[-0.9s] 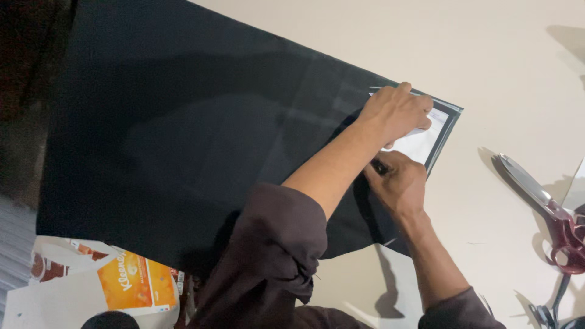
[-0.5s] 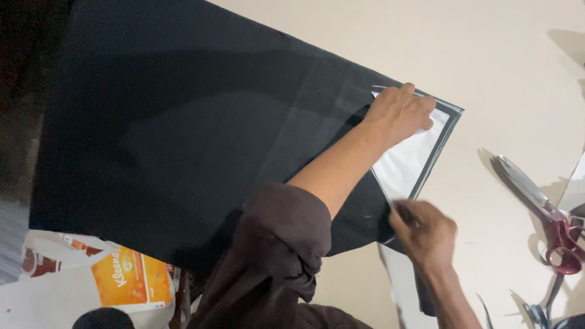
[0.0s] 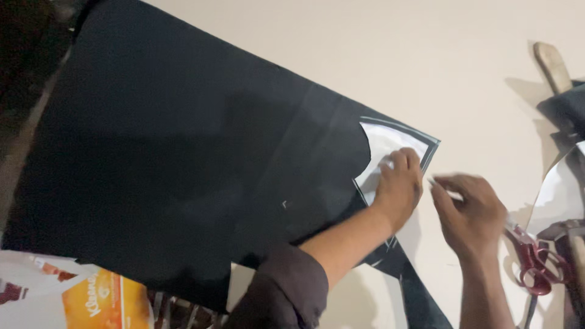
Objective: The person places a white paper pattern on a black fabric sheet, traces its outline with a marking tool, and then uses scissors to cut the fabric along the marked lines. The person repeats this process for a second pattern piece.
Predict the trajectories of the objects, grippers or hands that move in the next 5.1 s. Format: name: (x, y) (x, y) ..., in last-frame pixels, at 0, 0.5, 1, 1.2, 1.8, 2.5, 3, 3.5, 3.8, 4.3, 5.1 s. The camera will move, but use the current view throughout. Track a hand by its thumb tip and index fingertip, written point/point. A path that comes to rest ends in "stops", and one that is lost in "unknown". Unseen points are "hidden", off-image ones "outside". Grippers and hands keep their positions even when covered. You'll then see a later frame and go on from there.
small pale tailor's chalk: (431, 181) (360, 111) (367, 118) (373, 112) (368, 134) (362, 159) (441, 230) (524, 305) stops
red-handled scissors: (521, 243) (521, 243) (521, 243) (521, 243) (521, 243) (521, 243) (521, 243) (564, 267) outside (388, 298) (410, 278)
left hand: (404, 188)/(406, 164) (402, 204)/(413, 173) (407, 206)/(413, 178) (412, 206)/(418, 181) (423, 201)/(427, 168) (421, 190)/(425, 160) (400, 172)/(412, 150) (401, 175)/(416, 150) (404, 173)/(418, 148) (407, 177)/(422, 151) (413, 176)/(427, 148)
right hand: (433, 185)/(437, 177) (367, 116)/(369, 111) (372, 121)/(375, 115) (378, 119)/(382, 113) (375, 128)/(378, 124) (377, 158)/(381, 152) (566, 296)/(569, 291) (514, 275)/(527, 276) outside (358, 313)/outside (367, 290)/(369, 321)

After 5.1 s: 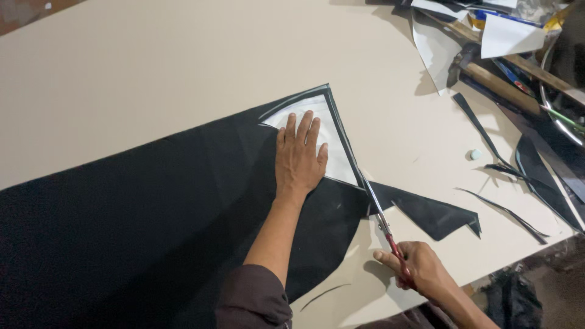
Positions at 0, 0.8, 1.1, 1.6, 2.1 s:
red-handled scissors: (384, 225) (369, 203) (370, 199) (361, 179) (354, 159)
right hand: (376, 252)/(397, 271) (355, 220)/(370, 243) (350, 212)/(369, 235) (342, 192)/(362, 215) (339, 178)/(360, 203)

